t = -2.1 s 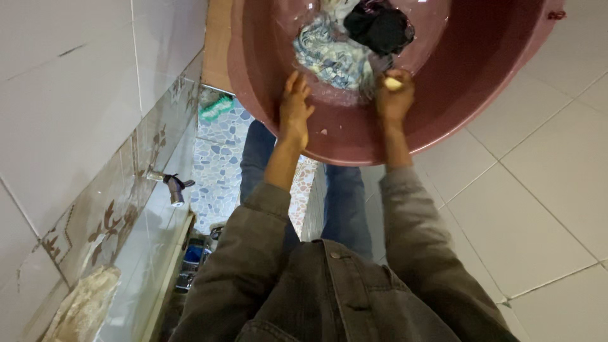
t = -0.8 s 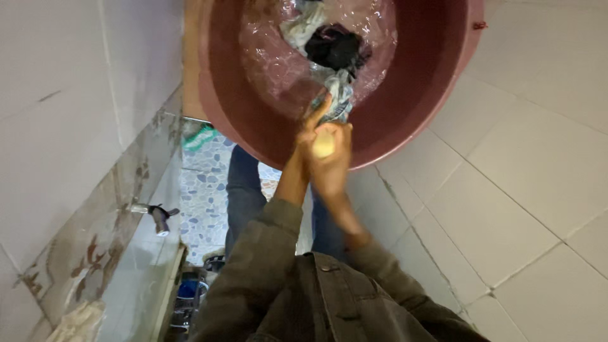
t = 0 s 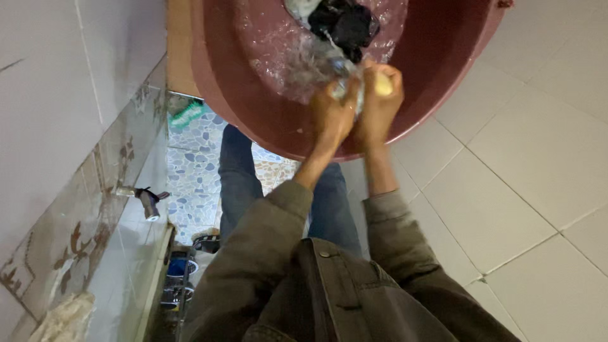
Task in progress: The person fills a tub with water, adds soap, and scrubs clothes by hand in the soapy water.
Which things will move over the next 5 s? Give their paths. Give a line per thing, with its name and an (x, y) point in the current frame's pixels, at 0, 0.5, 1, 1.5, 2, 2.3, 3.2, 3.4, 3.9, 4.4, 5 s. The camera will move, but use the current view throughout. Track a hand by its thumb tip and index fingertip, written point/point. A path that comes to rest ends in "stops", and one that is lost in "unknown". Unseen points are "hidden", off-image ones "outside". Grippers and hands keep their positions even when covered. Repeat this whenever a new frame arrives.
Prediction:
blue plaid shorts: (340, 78) (321, 67) (305, 77) (341, 102) (334, 72) (336, 66) (341, 96) (325, 72) (318, 71) (349, 117) (309, 62)
yellow soap bar: (382, 84) (321, 118) (314, 119) (322, 127) (332, 138) (334, 133) (370, 69) (367, 92) (338, 116) (331, 125) (324, 134)
left hand: (356, 82)/(354, 86) (319, 75)/(337, 76) (297, 108)/(305, 101) (352, 112)/(360, 114) (326, 92)/(338, 84) (334, 93)/(346, 84) (312, 88)/(324, 83) (303, 83)/(303, 77) (321, 96)/(335, 90) (328, 116)/(351, 115) (310, 87)/(329, 88)
right hand: (370, 66)/(373, 68) (313, 121)/(320, 105) (318, 102)/(305, 95) (352, 74)/(342, 66) (316, 123)/(327, 121) (334, 118)/(340, 100) (363, 70)/(364, 59) (345, 86)/(346, 82) (332, 98)/(333, 86) (369, 78)/(357, 70) (303, 126)/(313, 122)

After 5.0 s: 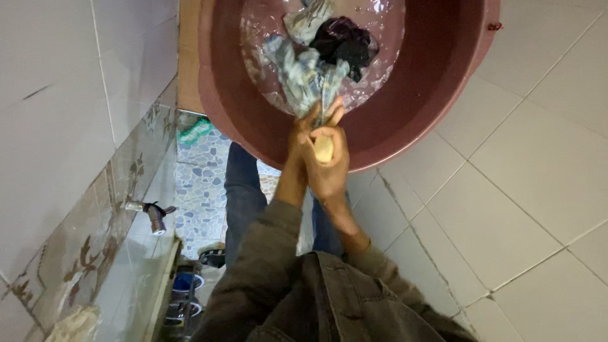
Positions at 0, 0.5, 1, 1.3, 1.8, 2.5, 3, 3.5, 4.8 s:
blue plaid shorts: (309, 81) (315, 103) (324, 96) (327, 92) (340, 99) (338, 102) (326, 98) (343, 139) (330, 85)
yellow soap bar: (324, 148) (349, 141) (328, 152) (351, 124) (366, 118) (341, 148) (353, 135) (377, 84) (400, 46)
left hand: (311, 103)/(330, 104) (323, 120)/(326, 119) (315, 103)/(329, 97) (337, 116)/(345, 111) (345, 134)/(347, 129) (336, 126)/(343, 124) (336, 122)/(345, 118) (330, 146)/(342, 145) (302, 72)/(295, 74)
right hand: (303, 140)/(313, 137) (333, 118)/(335, 119) (313, 136)/(323, 134) (335, 112)/(339, 103) (357, 108)/(356, 103) (329, 125)/(337, 129) (342, 125)/(337, 119) (379, 92)/(367, 93) (321, 100)/(345, 86)

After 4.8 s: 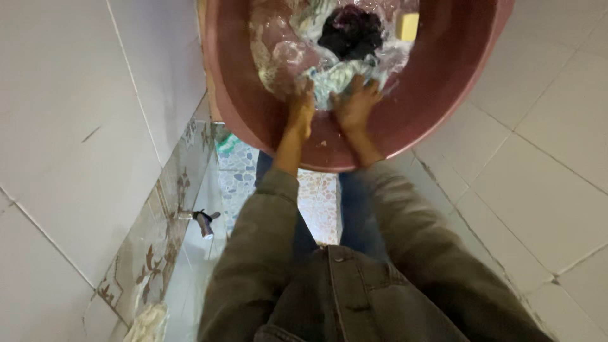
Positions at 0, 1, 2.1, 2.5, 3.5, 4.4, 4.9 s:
blue plaid shorts: (340, 81) (295, 71) (356, 95) (331, 83) (344, 101) (357, 120) (332, 82)
yellow soap bar: (408, 27) (387, 51) (353, 112) (339, 137) (387, 108) (387, 90) (349, 117)
left hand: (309, 74)/(306, 76) (289, 81)/(278, 77) (320, 98)/(321, 97) (332, 106)/(338, 101) (325, 104)/(326, 101) (343, 99)/(354, 105) (346, 121)/(346, 109)
right hand: (334, 96)/(355, 79) (386, 52)/(394, 36) (380, 71)/(370, 65) (326, 122)/(337, 119) (361, 102)/(369, 95) (389, 77)/(376, 71) (335, 98)/(341, 92)

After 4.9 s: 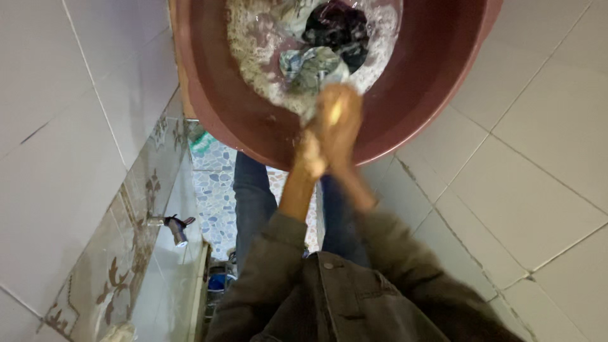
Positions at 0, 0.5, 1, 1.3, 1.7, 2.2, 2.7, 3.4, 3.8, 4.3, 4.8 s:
blue plaid shorts: (315, 74) (322, 97) (322, 98) (325, 101) (341, 108) (313, 84) (319, 82) (343, 88) (334, 96) (348, 94) (321, 91)
yellow soap bar: (334, 112) (354, 85) (340, 118) (355, 123) (382, 72) (350, 89) (331, 148) (330, 140) (365, 125) (392, 91) (327, 151)
left hand: (329, 116)/(328, 104) (336, 134)/(334, 108) (320, 105)/(329, 98) (329, 107)/(337, 99) (305, 98)/(311, 92) (323, 111)/(333, 103) (318, 96)/(338, 92) (325, 101)/(336, 90) (334, 110)/(343, 97) (315, 96)/(323, 87) (333, 105)/(338, 92)
right hand: (320, 92)/(326, 85) (337, 76)/(338, 71) (325, 93)/(337, 99) (346, 104)/(342, 100) (371, 78)/(366, 63) (338, 82)/(336, 80) (326, 127)/(322, 117) (319, 123)/(333, 120) (352, 105)/(355, 103) (369, 84)/(368, 77) (318, 142)/(315, 131)

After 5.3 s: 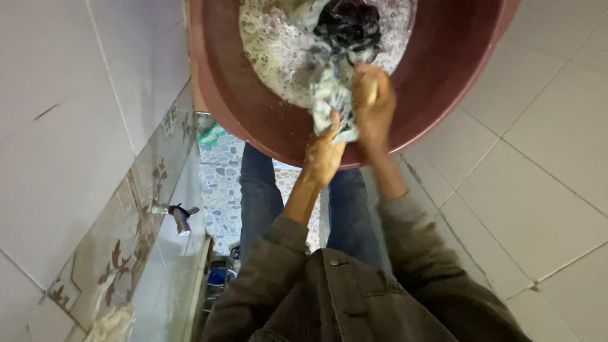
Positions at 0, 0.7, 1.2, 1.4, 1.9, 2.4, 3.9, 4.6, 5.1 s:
blue plaid shorts: (333, 100) (335, 103) (341, 128) (353, 126) (352, 88) (348, 93) (341, 75) (388, 79) (351, 87)
yellow soap bar: (371, 91) (391, 34) outside stops
left hand: (340, 128)/(341, 114) (330, 138)/(325, 116) (313, 111)/(320, 107) (287, 102)/(293, 92) (240, 94)/(219, 71) (228, 71)/(259, 47) (272, 40)/(279, 34) (285, 58)/(283, 50) (308, 121)/(307, 116)
right hand: (357, 78)/(358, 71) (366, 102)/(354, 75) (376, 175)/(365, 135) (429, 163)/(427, 124) (435, 140)/(467, 116) (455, 116)/(432, 93) (424, 128)/(419, 116) (492, 98)/(482, 89) (365, 119)/(371, 120)

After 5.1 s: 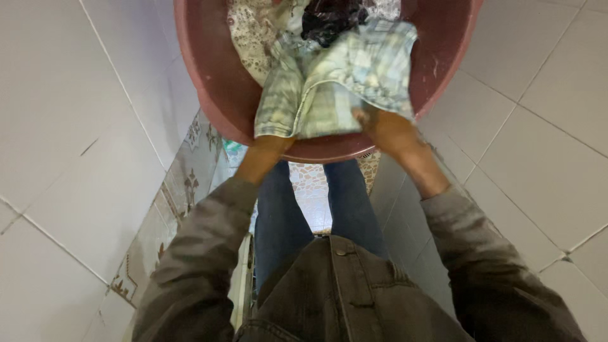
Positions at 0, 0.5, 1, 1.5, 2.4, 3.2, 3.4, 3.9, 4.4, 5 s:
blue plaid shorts: (337, 84) (324, 95) (326, 100) (313, 75) (325, 82) (296, 72) (290, 86) (311, 99) (306, 73) (316, 96)
left hand: (301, 122)/(300, 117) (288, 145)/(285, 145) (275, 152)/(276, 143) (279, 52)/(278, 46) (318, 89)/(327, 85) (292, 74)/(283, 67) (291, 69)/(296, 63) (319, 78)/(322, 71) (291, 68)/(275, 57) (317, 82)/(324, 72)
right hand: (354, 112)/(364, 111) (368, 109)/(372, 100) (409, 110)/(393, 101) (326, 87)/(323, 70) (334, 68)/(341, 68) (293, 97)/(314, 71) (284, 117)/(288, 98) (315, 95)/(322, 89) (307, 84)/(322, 65) (329, 75)/(337, 70)

